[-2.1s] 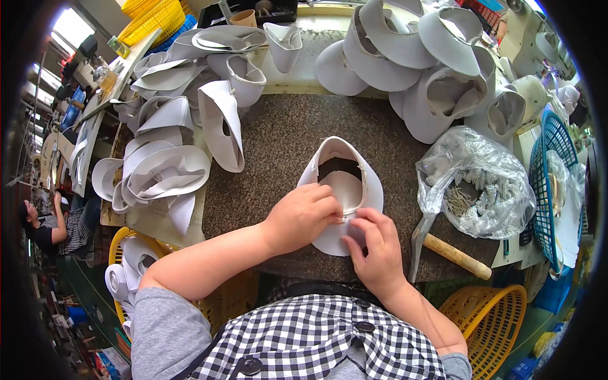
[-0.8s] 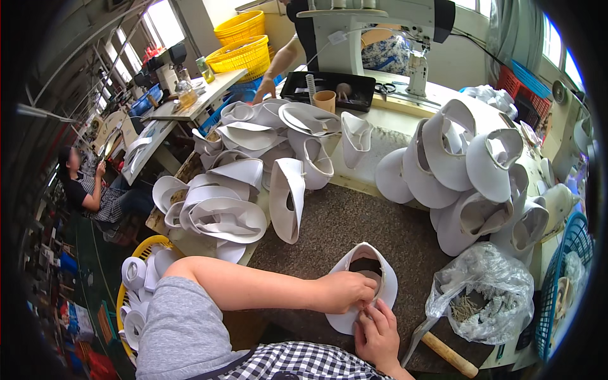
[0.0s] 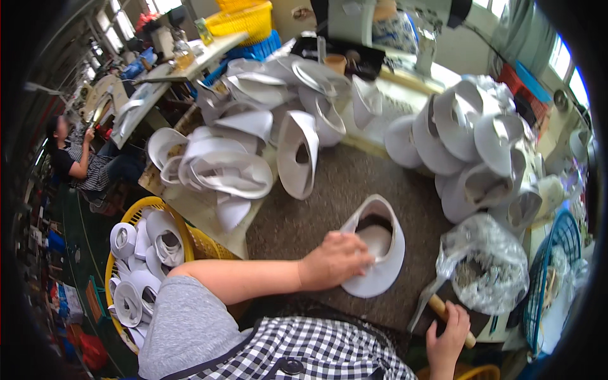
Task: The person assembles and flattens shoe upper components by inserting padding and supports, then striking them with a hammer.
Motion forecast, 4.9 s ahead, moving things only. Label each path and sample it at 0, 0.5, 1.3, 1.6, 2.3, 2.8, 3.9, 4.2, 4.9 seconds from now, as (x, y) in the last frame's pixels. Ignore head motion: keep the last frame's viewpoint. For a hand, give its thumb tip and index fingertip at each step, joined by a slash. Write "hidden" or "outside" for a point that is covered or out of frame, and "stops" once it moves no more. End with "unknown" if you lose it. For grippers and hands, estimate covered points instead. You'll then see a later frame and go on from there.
hammer with wooden handle: (437, 306) (414, 287) (407, 282) (408, 281) (405, 270) (406, 268) (426, 285) (430, 297) (438, 301)
left hand: (359, 274)/(369, 262) (356, 270)/(362, 257) (357, 267)/(366, 255) (356, 268)/(371, 252) (359, 266)/(365, 248) (362, 265)/(366, 249) (352, 253)/(358, 236) (368, 263)/(376, 249) (367, 269)/(377, 256)
right hand: (436, 323)/(448, 304) (409, 300)/(413, 291) (404, 296)/(406, 286) (404, 296)/(407, 285) (406, 285)/(408, 274) (410, 288)/(409, 274) (424, 293)/(430, 285) (428, 306)/(439, 298) (396, 270)/(393, 256)

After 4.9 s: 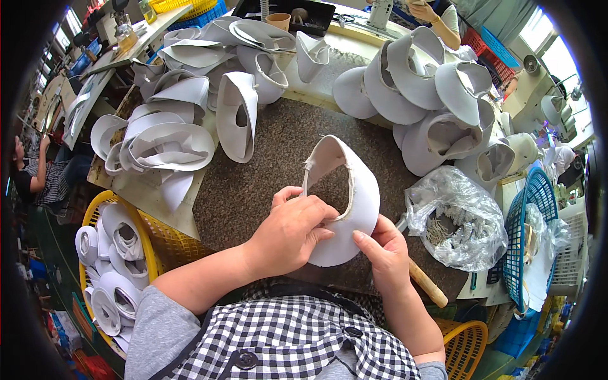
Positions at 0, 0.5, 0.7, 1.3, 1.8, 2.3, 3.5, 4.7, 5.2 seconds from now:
white shoe upper: (342, 199) (343, 205) (348, 207) (348, 209) (353, 211) (354, 197) (346, 202) (322, 216) (335, 227)
left hand: (325, 233)/(335, 219) (336, 231)/(338, 219) (337, 231)/(339, 224) (345, 231)/(346, 220) (346, 221)/(344, 216) (347, 229)/(349, 213) (342, 227)/(346, 216) (296, 216)/(303, 196) (317, 221)/(328, 208)
right hand: (358, 233)/(353, 217) (348, 237)/(346, 223) (348, 241)/(347, 229) (352, 238)/(351, 227) (359, 236)/(359, 225) (365, 229)/(371, 210) (381, 244)/(386, 261) (336, 240)/(338, 235) (350, 247)/(350, 244)

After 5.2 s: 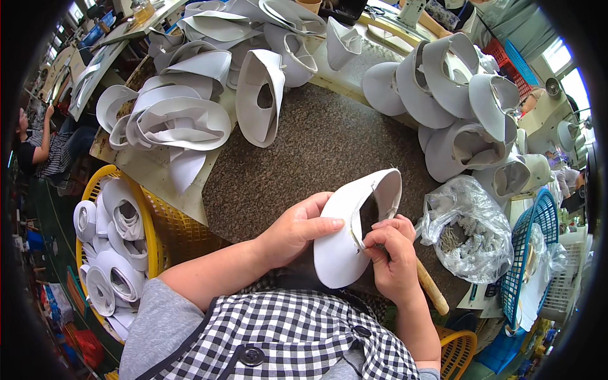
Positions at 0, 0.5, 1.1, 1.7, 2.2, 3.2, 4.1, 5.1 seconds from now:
white shoe upper: (353, 226) (366, 227) (369, 242) (361, 241) (357, 223) (358, 224) (347, 225) (364, 216)
hammer with wooden handle: (422, 274) (422, 274) (422, 274) (422, 274) (422, 274) (422, 274) (411, 260) (391, 256)
left hand: (338, 220)/(348, 205) (355, 230)/(358, 223) (361, 229)/(364, 235) (352, 221)/(357, 227) (333, 199)/(342, 202) (339, 215)/(343, 214) (322, 230)/(318, 180) (347, 229)/(349, 222)
right hand: (365, 248)/(367, 245) (370, 250)/(377, 239) (367, 257)/(372, 250) (351, 285)/(353, 280) (358, 292)/(360, 297) (356, 246)/(359, 242) (413, 280)/(424, 263) (383, 273)/(388, 266)

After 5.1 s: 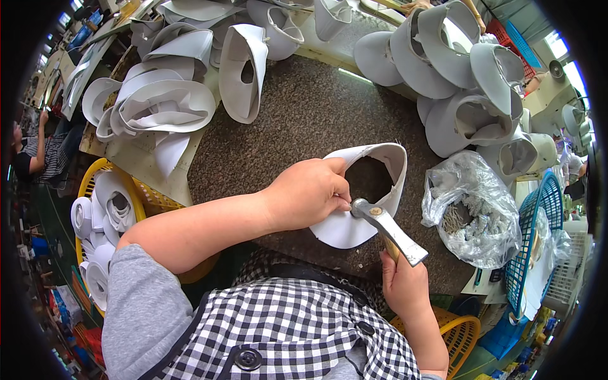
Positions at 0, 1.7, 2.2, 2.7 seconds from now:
white shoe upper: (361, 194) (366, 203) (350, 167) outside
hammer with wooden handle: (390, 237) (410, 249) (420, 268) (420, 251)
left hand: (343, 208)/(344, 200) (343, 229)/(341, 191) (332, 212)/(334, 191) (414, 18)/outside
right hand: (383, 255)/(388, 248) (409, 260)/(416, 248) (412, 275)/(425, 266) (401, 260)/(416, 247)

